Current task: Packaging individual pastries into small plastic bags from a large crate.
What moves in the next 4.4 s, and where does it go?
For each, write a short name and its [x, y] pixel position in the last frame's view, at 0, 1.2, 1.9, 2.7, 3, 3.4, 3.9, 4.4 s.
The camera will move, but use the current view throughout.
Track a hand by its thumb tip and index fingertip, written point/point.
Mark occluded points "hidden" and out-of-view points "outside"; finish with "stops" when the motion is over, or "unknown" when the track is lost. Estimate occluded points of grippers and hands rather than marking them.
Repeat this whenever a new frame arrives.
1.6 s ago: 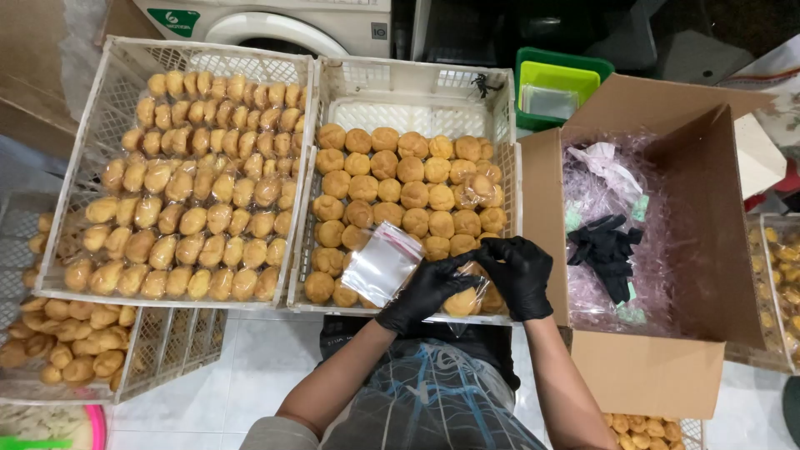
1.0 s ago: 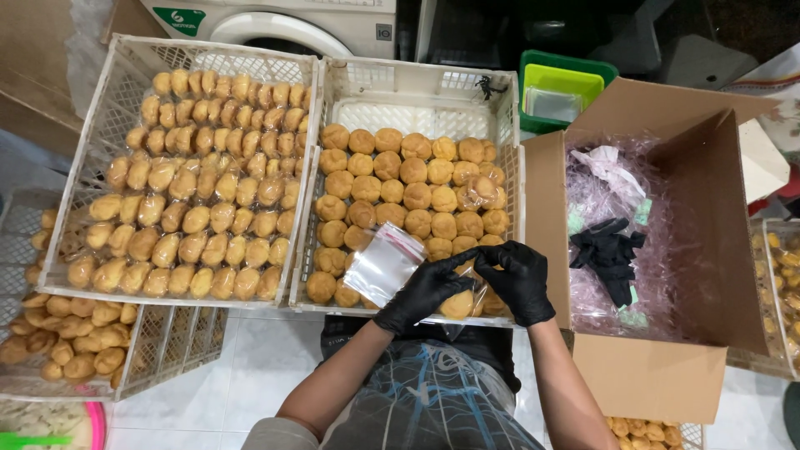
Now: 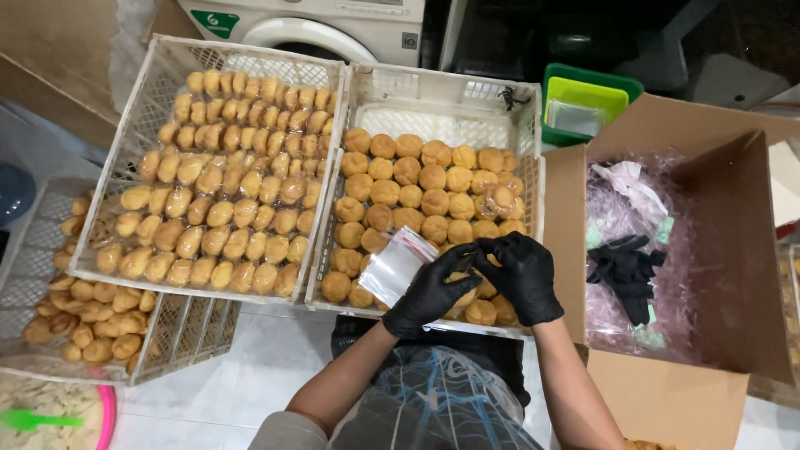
round golden pastry in clear bag: [460, 290] [462, 289] [466, 292] [440, 250] [437, 246] [441, 245] [445, 254] [444, 282]
left hand: [483, 280]/[479, 244] [482, 277]/[478, 249] [482, 279]/[481, 252] [436, 237]/[438, 216] [436, 225]/[435, 209] [437, 236]/[434, 207] [431, 237]/[447, 223] [436, 273]/[440, 261]
right hand: [477, 251]/[484, 245] [475, 250]/[486, 246] [477, 253]/[488, 251] [691, 232]/[697, 224] [653, 236]/[700, 208] [563, 277]/[559, 207] [456, 255]/[469, 227] [461, 265]/[450, 267]

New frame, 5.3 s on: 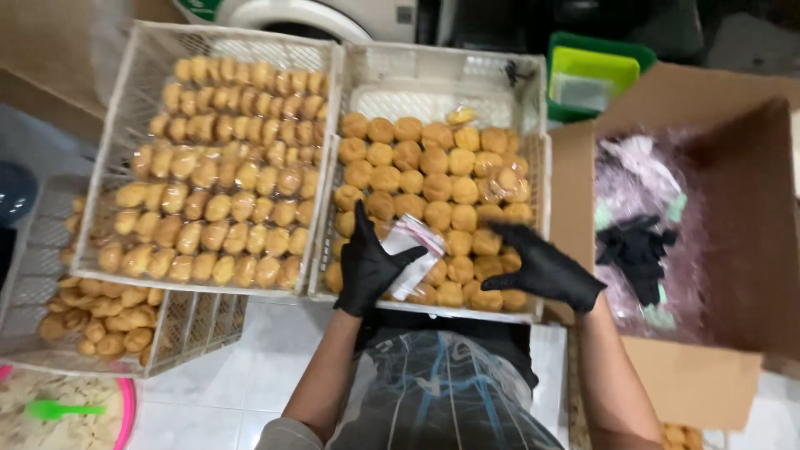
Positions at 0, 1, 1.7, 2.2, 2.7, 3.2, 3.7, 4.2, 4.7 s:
round golden pastry: hidden hidden [447, 251] [445, 247] [443, 249] [439, 252] [436, 265] [428, 256] [455, 262]
small clear plastic bag: hidden [403, 250] [421, 258] [430, 276] [431, 276] [432, 279] [435, 282] [430, 275] [454, 274]
stack of clear plastic bags with red strips: [411, 254] [407, 257] [393, 252] stops
left hand: [426, 251]/[359, 202] [391, 235]/[388, 231] [431, 257]/[438, 240] [442, 264]/[428, 236] [446, 266]/[434, 234] [448, 274]/[435, 236] [451, 280]/[443, 246] [442, 257]/[433, 223] [466, 264]/[451, 223]
right hand: [478, 289]/[484, 224] [424, 279]/[420, 257] [450, 231]/[451, 233] [447, 257]/[454, 237] [447, 255]/[448, 239] [446, 249]/[449, 236] [453, 266]/[447, 257] [452, 244]/[449, 239] [475, 231]/[475, 218]

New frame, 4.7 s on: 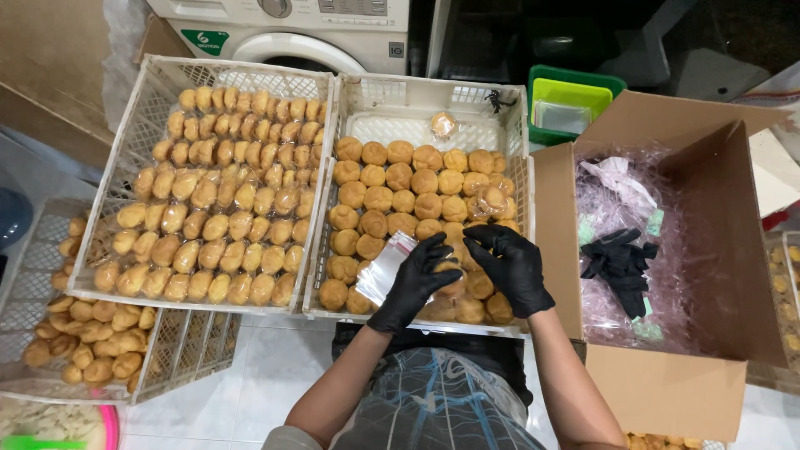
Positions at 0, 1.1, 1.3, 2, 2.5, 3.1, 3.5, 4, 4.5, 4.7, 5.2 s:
round golden pastry: [448, 275] [448, 281] [446, 281] [468, 285] [463, 262] [446, 252] [452, 270] [452, 277] [441, 267] [437, 258] [444, 260]
small clear plastic bag: [446, 286] [448, 287] [447, 288] [468, 288] [463, 259] [448, 252] [456, 270] [457, 277] [443, 267] [439, 258] [446, 260]
left hand: [458, 277]/[443, 237] [468, 287]/[460, 253] [469, 287]/[463, 256] [472, 276]/[472, 247] [462, 252]/[459, 224] [445, 237]/[457, 223] [469, 263]/[465, 236] [474, 273]/[474, 250] [460, 261]/[455, 236] [441, 247]/[449, 233] [447, 249]/[446, 224]
right hand: [465, 243]/[465, 231] [455, 279]/[458, 270] [461, 285]/[466, 287] [473, 255]/[475, 247] [594, 236]/[599, 237] [639, 185]/[636, 194] [478, 232]/[480, 213] [488, 247]/[486, 234] [530, 248]/[530, 237] [623, 239]/[612, 223] [519, 228]/[515, 212]

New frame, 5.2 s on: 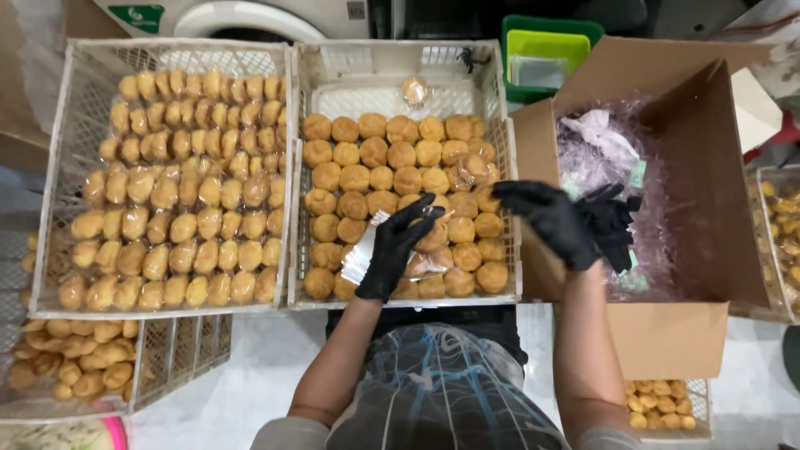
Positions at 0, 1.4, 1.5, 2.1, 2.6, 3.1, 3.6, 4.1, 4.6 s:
round golden pastry: [430, 235] [425, 240] [423, 238] [412, 230] [415, 229] [420, 234] [422, 270] [426, 183] [426, 183]
small clear plastic bag: [432, 235] [427, 240] [425, 238] [414, 224] [417, 226] [421, 230] [425, 271] [426, 183] [426, 183]
stack of clear plastic bags with red strips: [365, 249] [365, 249] [365, 249] [365, 249] [365, 249] [365, 249] [365, 249] [385, 250] [386, 251]
left hand: [432, 224]/[429, 197] [432, 226]/[428, 201] [425, 222]/[422, 198] [420, 223]/[407, 191] [408, 207]/[410, 191] [413, 218]/[414, 200] [422, 270]/[412, 248] [374, 243]/[361, 232] [366, 231]/[366, 225]
right hand: [504, 194]/[499, 178] [551, 189]/[557, 173] [579, 187]/[586, 169] [574, 208]/[626, 121] [440, 230]/[444, 201] [433, 220]/[438, 199] [447, 253]/[443, 259] [471, 285]/[469, 258] [473, 277]/[476, 248]

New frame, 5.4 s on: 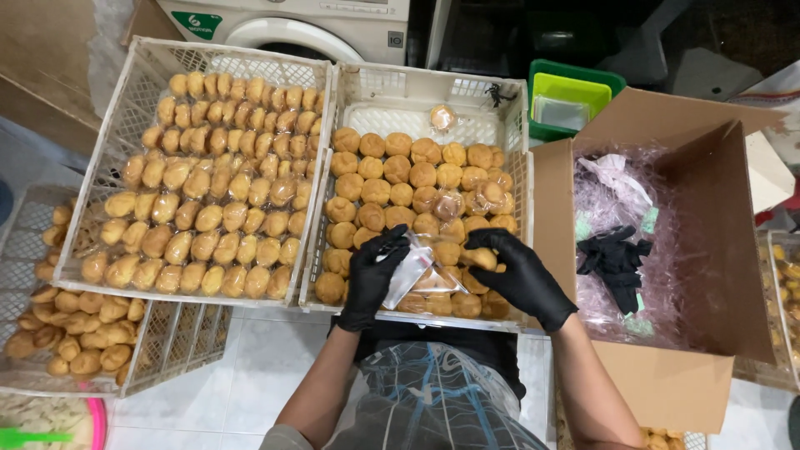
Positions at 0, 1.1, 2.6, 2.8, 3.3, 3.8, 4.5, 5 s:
round golden pastry: [480, 259] [456, 249] [449, 271] [447, 269] [445, 280] [464, 293] [438, 262] [442, 257]
small clear plastic bag: [408, 265] [443, 270] [445, 283] [445, 285] [441, 289] [464, 294] [439, 261] [444, 255]
stack of clear plastic bags with red strips: [405, 267] [384, 266] stops
left hand: [408, 252]/[402, 232] [450, 270]/[438, 245] [462, 282]/[458, 256] [456, 279]/[449, 248] [462, 273]/[455, 242] [474, 281]/[468, 248] [436, 249]/[439, 221] [440, 245]/[449, 224]
right hand: [468, 268]/[466, 238] [456, 258]/[456, 239] [464, 274]/[459, 261] [471, 265]/[462, 258] [463, 254]/[465, 251] [468, 258]/[473, 248] [673, 207]/[655, 203] [465, 263]/[476, 235]

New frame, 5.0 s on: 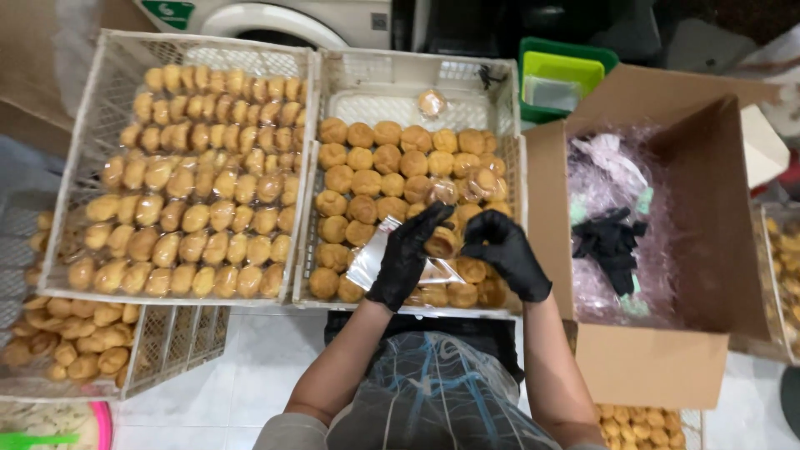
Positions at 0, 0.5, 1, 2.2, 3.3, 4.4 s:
round golden pastry: [439, 243] [437, 253] [433, 253] hidden [480, 203] [480, 203]
small clear plastic bag: [441, 241] [438, 249] [434, 249] hidden [480, 203] [480, 203]
round golden pastry: hidden hidden hidden hidden [472, 137] [423, 254]
stack of clear plastic bags with red strips: [374, 255] [374, 255] [374, 255] [374, 255] [383, 242] [396, 257]
left hand: [437, 231]/[445, 209] [440, 239]/[448, 223] [428, 233]/[438, 216] [393, 235]/[309, 177] [411, 253]/[421, 242] [382, 238]/[382, 228]
right hand: [462, 248]/[473, 219] [453, 256]/[459, 217] [449, 253]/[451, 213] [482, 297]/[496, 197] [463, 145]/[473, 123] [416, 269]/[413, 243]

